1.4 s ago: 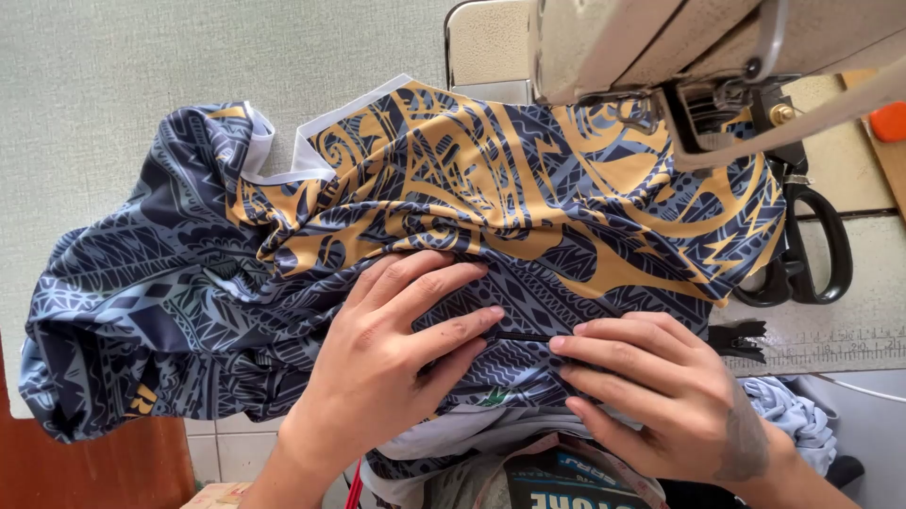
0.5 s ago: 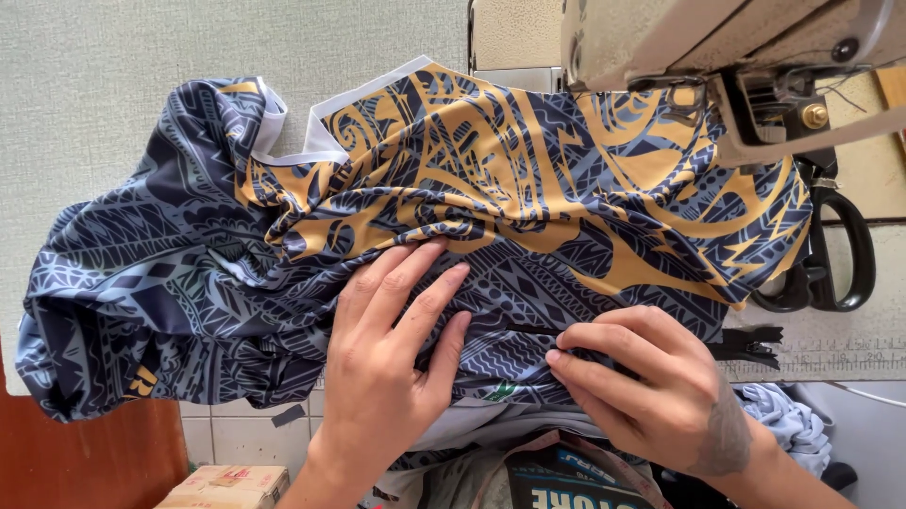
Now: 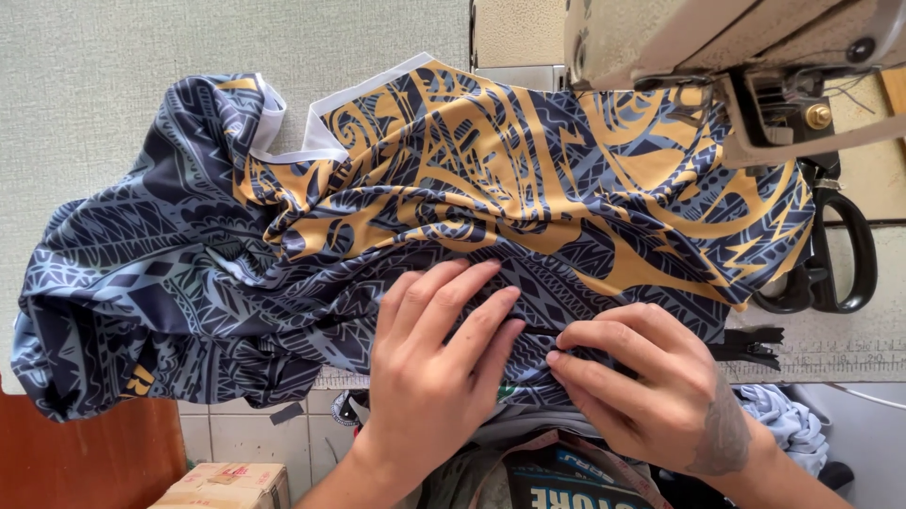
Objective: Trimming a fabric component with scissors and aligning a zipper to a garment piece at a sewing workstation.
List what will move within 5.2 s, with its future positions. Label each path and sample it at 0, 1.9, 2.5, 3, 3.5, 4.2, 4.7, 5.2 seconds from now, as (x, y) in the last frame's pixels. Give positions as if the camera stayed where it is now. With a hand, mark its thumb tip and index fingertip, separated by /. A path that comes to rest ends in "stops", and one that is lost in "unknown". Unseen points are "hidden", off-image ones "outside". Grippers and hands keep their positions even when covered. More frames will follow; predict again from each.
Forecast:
navy and gold patterned garment: (418, 247) hidden (645, 433) stops
black fabric piece with gray backing: hidden hidden outside outside outside outside (676, 302) (649, 293)
right hand: (564, 372)/(555, 362) outside outside outside outside outside outside outside

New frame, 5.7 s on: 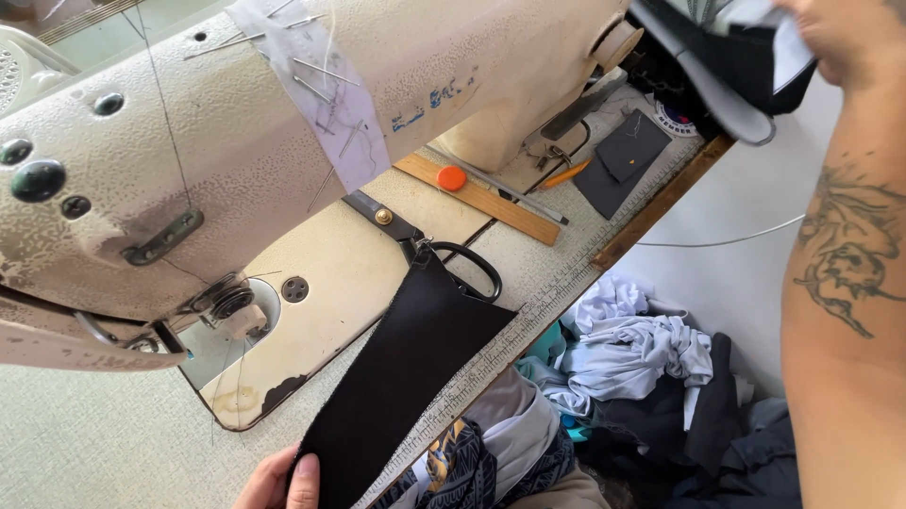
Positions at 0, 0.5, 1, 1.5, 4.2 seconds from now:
black fabric piece with gray backing: (401, 368) (388, 374) (383, 377) (578, 258) (550, 156)
stack of gray and black fabric pieces: (736, 64) (699, 75) (733, 62) (825, 32) hidden
left hand: (308, 456)/(311, 448) (293, 475)/(288, 453) (291, 478)/(288, 458) (516, 309)/(595, 260) outside
right hand: (748, 19)/(765, 35) (713, 77)/(730, 45) (752, 70)/(776, 50) outside (611, 295)/(598, 252)

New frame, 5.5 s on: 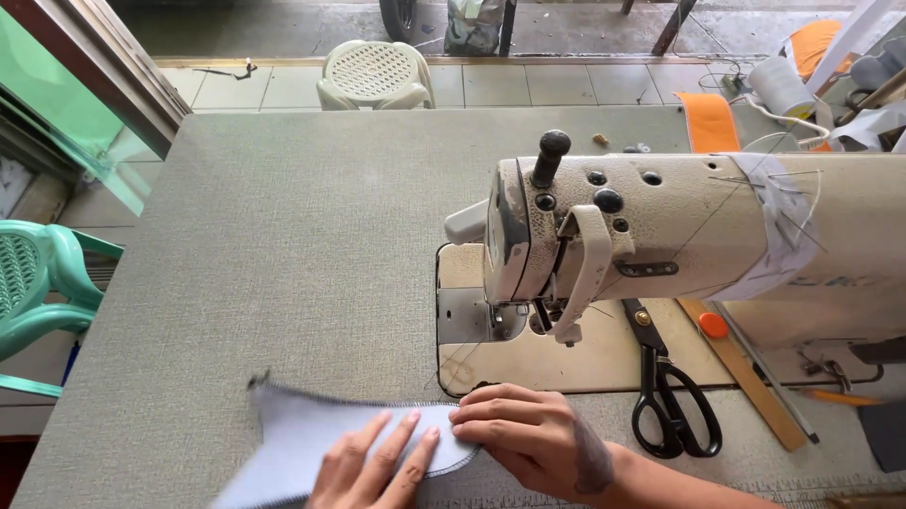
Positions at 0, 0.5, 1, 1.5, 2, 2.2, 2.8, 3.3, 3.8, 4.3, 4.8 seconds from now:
black fabric piece with gray backing: (333, 441) (349, 413) (408, 458) (460, 456) (476, 441) (463, 446) (425, 439) (431, 447) (435, 466) (441, 463) (474, 473)
left hand: (421, 458)/(436, 430) (386, 505)/(414, 463) (271, 415)/(274, 367) (376, 436)/(378, 438) (339, 445)/(327, 414) outside/(447, 458) (405, 451)/(388, 443) outside/(433, 453) (404, 470)/(399, 463) (417, 466)/(406, 451) (465, 508)/(443, 501)
right hand: (484, 439)/(457, 434) (435, 489)/(422, 443) (429, 441)/(414, 422) (503, 429)/(482, 411) (515, 412)/(497, 396) (527, 405)/(513, 380) (536, 423)/(523, 404) (510, 452)/(489, 428) (505, 451)/(508, 444) (498, 448)/(497, 417) (491, 427)/(535, 372)

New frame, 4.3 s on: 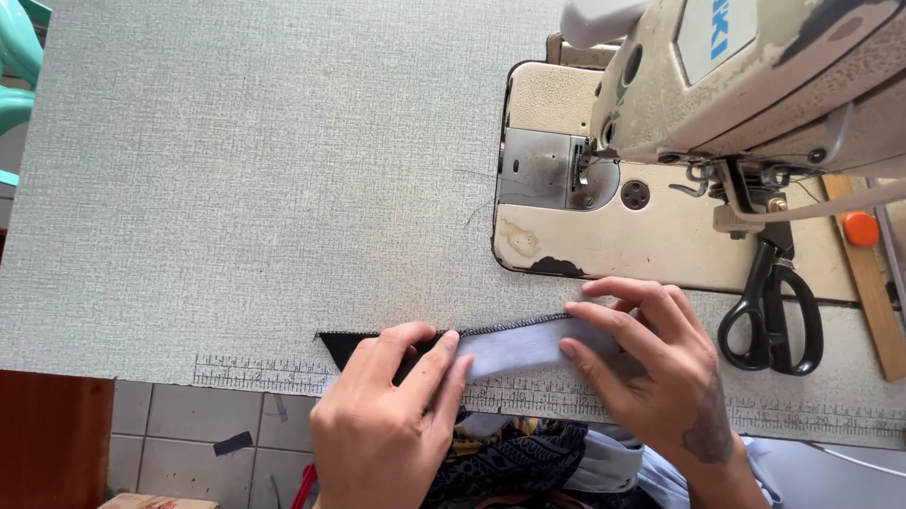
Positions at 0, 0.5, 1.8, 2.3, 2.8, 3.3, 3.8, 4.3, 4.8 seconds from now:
black fabric piece with gray backing: (495, 351) (532, 365) (518, 404) (519, 409) (469, 356) (406, 340) (400, 344) stops
left hand: (468, 351)/(455, 332) (519, 402)/(491, 387) (519, 371)/(498, 346) (519, 368)/(510, 339) (384, 267)/(388, 262) (297, 248)/(304, 257) (305, 240)/(303, 259) (308, 237)/(305, 255) (334, 216)/(323, 224)
right hand: (565, 342)/(571, 308) (558, 316)/(634, 261) (564, 355)/(541, 339) (546, 360)/(536, 359) (478, 416)/(482, 313) (472, 414)/(471, 373) (453, 444)/(460, 407) (470, 427)/(460, 400) (446, 402)/(415, 381)

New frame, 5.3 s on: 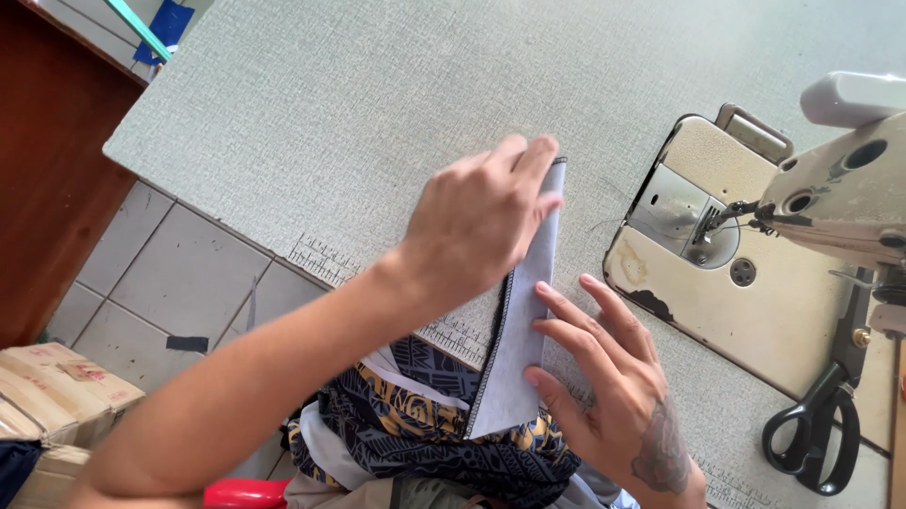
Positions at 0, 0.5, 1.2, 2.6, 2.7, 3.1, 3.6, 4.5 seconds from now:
black fabric piece with gray backing: (521, 311) (538, 285) (534, 288) (485, 311) (477, 315) (468, 320) (484, 281) (486, 278)
left hand: (553, 201)/(548, 170) (512, 376)/(489, 320) (478, 364)/(487, 327) (443, 397)/(432, 334) (433, 399)/(424, 338) (420, 411)/(401, 348) (447, 374)/(421, 314) (450, 373)/(423, 318)
right hand: (535, 370)/(540, 329) (536, 357)/(543, 304) (509, 368)/(543, 288) (540, 301)/(526, 285) (533, 293)/(524, 288) (552, 248)/(549, 243) (442, 369)/(475, 308) (525, 246)/(530, 252)

